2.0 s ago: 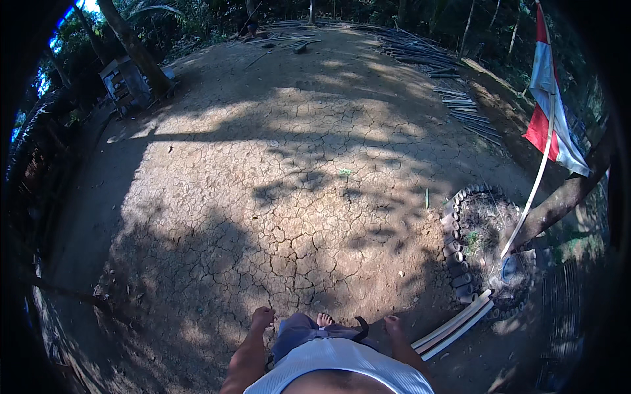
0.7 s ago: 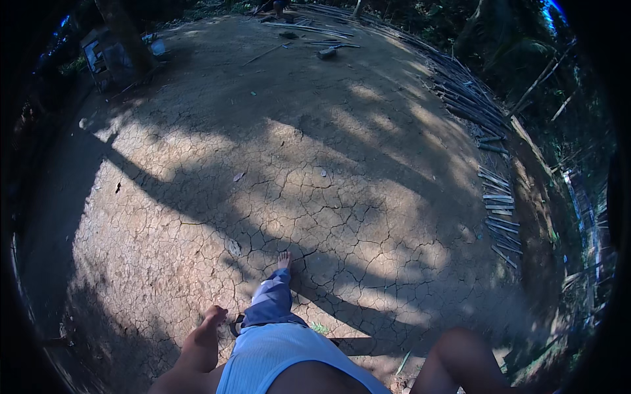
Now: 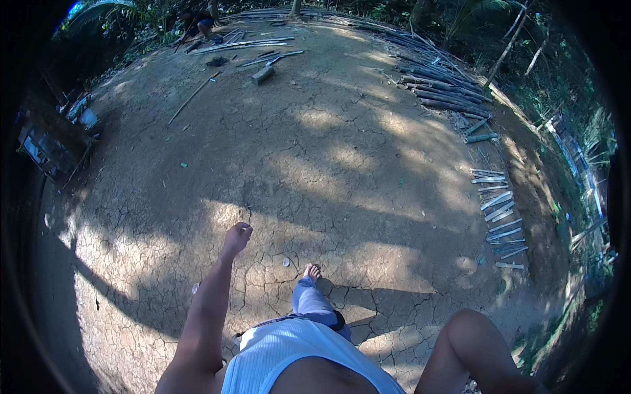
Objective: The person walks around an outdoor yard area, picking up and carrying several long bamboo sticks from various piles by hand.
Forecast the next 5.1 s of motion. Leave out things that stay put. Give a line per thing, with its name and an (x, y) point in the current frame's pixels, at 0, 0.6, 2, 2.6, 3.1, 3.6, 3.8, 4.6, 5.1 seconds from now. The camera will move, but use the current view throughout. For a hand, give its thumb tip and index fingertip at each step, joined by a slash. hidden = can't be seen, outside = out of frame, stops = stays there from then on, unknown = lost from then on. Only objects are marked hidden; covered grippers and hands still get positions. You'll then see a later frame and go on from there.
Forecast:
left hand: (253, 233)/(250, 232) (306, 136)/(297, 143) (396, 43)/(397, 55) (344, 65)/(339, 67) (349, 49)/(347, 50) (349, 30)/(347, 32) (348, 27)/(347, 30) (349, 27)/(346, 29) (358, 21)/(356, 23)
right hand: outside (378, 133)/(378, 139) (365, 55)/(363, 57) (391, 94)/(390, 95) (376, 54)/(374, 55) (369, 39)/(366, 41) (369, 28)/(365, 30) (367, 31)/(367, 34) (371, 29)/(372, 30)

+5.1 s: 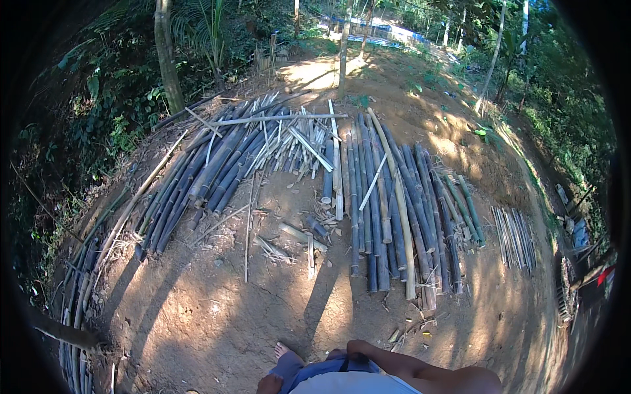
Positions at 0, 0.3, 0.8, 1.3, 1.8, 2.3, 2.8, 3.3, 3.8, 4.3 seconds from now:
dark bamboo slat with pale inner side: (312, 148) (312, 148) (312, 148) (312, 148) (312, 148) (312, 148) (312, 148) (312, 148) (315, 152) (297, 146)
left hand: (282, 378)/(277, 378) (266, 356)/(262, 356) (238, 285)/(235, 288) (249, 115)/(256, 97) (249, 65)/(253, 58) (297, 88)/(299, 85) (271, 143)/(268, 146) (264, 139)/(259, 142) (290, 161)/(283, 164) (290, 148)/(291, 154)
right hand: (349, 356)/(353, 356) (329, 342)/(331, 342) (306, 291)/(305, 293) (280, 229)/(283, 231) (267, 187)/(269, 190) (296, 164)/(298, 166) (302, 144)/(304, 147) (297, 142)/(296, 144) (330, 169)/(332, 168) (303, 154)/(304, 158)

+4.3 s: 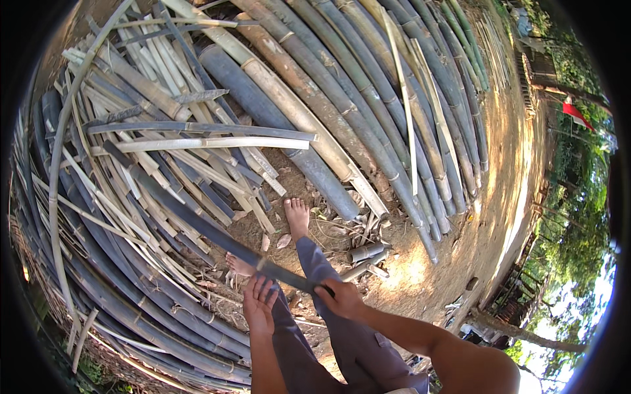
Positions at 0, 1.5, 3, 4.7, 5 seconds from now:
dark bamboo slat with pale inner side: (217, 236) (334, 161) (273, 120) (269, 105) (248, 67)
long pale split bamboo slat: (406, 100) (406, 100) (393, 92) (412, 60) (462, 9)
dark bamboo slat with a worn tan patch: hidden (433, 116) (433, 116) (401, 57) (479, 7)
grey and tan bamboo slat: (436, 103) (436, 103) (436, 103) (447, 73) (495, 32)
left hand: (243, 288)/(255, 278) (336, 248)/(358, 262) (355, 148)/(357, 169) (372, 157)/(376, 170) (393, 159)/(388, 176)
right hand: (319, 290)/(321, 287) (356, 319)/(353, 321) (404, 143)/(410, 133) (460, 94)/(459, 83) (508, 72)/(509, 61)

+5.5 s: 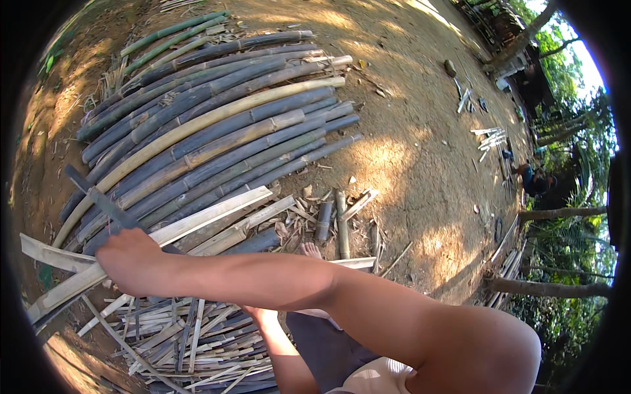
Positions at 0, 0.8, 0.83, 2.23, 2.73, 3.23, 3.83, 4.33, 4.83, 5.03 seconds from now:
dark bamboo slat with pale inner side: (133, 225) (302, 265) (309, 266) (377, 249) (357, 249) (355, 254) (351, 274) (352, 270) (352, 265) (351, 273)
long pale split bamboo slat: (158, 239) (357, 288) (357, 290) (373, 253) (371, 258) (373, 270) (371, 288) (379, 289) (379, 280) (381, 280)
dark bamboo slat with a worn tan patch: (165, 234) (359, 291) (359, 293) (380, 257) (381, 257) (386, 268) (390, 267) (392, 266) (390, 269) (395, 266)
grey and tan bamboo slat: (89, 264) (369, 286) (370, 287) hidden (386, 263) (393, 261) (398, 260) (398, 255) (397, 258) (402, 256)
left hand: (248, 282)/(232, 275) (325, 278)/(327, 279) (327, 278)/(337, 279) (396, 281)/(389, 280) (375, 280)/(377, 279) (379, 279)/(375, 278) (371, 284)/(367, 283) (384, 282)/(372, 281) (365, 286)/(367, 280) (362, 282)/(361, 278)
right hand: (124, 273)/(119, 264) (379, 297)/(376, 291) (380, 299)/(376, 294) (396, 325)/(399, 311) (398, 317)/(394, 310) (403, 309)/(397, 306) (406, 313)/(397, 306) (408, 309)/(401, 306) (408, 315)/(404, 308) (410, 315)/(406, 307)

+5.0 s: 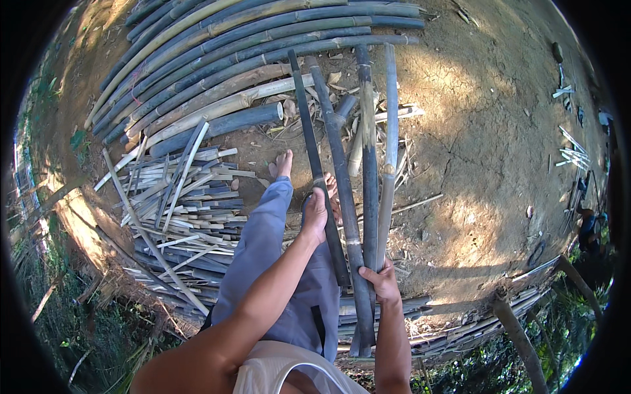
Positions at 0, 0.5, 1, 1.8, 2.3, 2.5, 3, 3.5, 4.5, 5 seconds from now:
dark bamboo slat with pale inner side: (317, 169) (313, 181) (313, 178) (307, 146) (288, 156) (282, 155) (310, 117) (300, 187) (299, 227) (295, 207)
long pale split bamboo slat: (346, 197) (352, 193) (354, 193) (379, 123) (320, 85) (310, 78) stops
dark bamboo slat with a worn tan patch: (371, 187) (375, 184) (378, 183) (396, 101) (400, 99) (382, 81) (309, 62) stops
grey and tan bamboo slat: (388, 179) (394, 181) (397, 180) (408, 89) (403, 107) (386, 93) (318, 55) stops
left hand: (322, 188)/(333, 185) (315, 199)/(327, 183) (312, 197)/(328, 186) (313, 188)/(308, 183) (295, 172)/(287, 168) (286, 169)/(284, 169) (285, 165)/(283, 161) (243, 150)/(235, 131) (249, 205)/(240, 197) (220, 182)/(222, 169)
right hand: (359, 269)/(362, 256) (359, 275)/(361, 260) (361, 273)/(364, 261) (383, 145)/(387, 139) (387, 126)/(399, 115) (373, 101)/(393, 84) (322, 213)/(332, 193) (380, 255)/(395, 248) (345, 244)/(360, 250) (353, 228)/(357, 215)

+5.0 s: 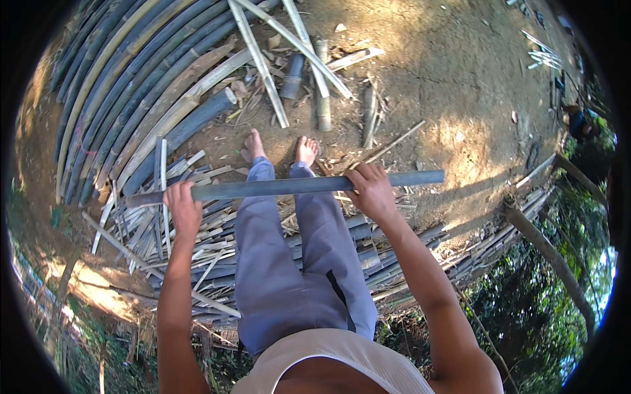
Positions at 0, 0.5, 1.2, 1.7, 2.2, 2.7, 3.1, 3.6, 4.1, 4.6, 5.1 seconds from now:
dark bamboo slat with pale inner side: (281, 186) (286, 196) (256, 214) (208, 275) (210, 267) stops
weathered grey pointed bamboo slat: hidden hidden hidden (153, 222) (153, 222) (153, 216) (154, 247) (159, 268) (159, 258) (122, 213) (122, 213)
left hand: (196, 196)/(192, 183) (211, 228)/(198, 217) (255, 279)/(249, 284) (237, 285)/(242, 290) (251, 271)/(250, 276) (248, 256)/(248, 261) (254, 251)/(254, 255) (253, 262)/(253, 262) (243, 261)/(243, 261) (205, 231)/(204, 232) (157, 212)/(161, 226)
right hand: (348, 189)/(347, 175) (344, 189)/(341, 178) (294, 173)/(273, 151) (249, 216)/(235, 204) (170, 204)/(161, 200) (149, 195)/(143, 193) (150, 227)/(158, 220) (165, 234)/(180, 241) (210, 233)/(211, 219) (151, 174)/(129, 169) (198, 220)/(198, 207)

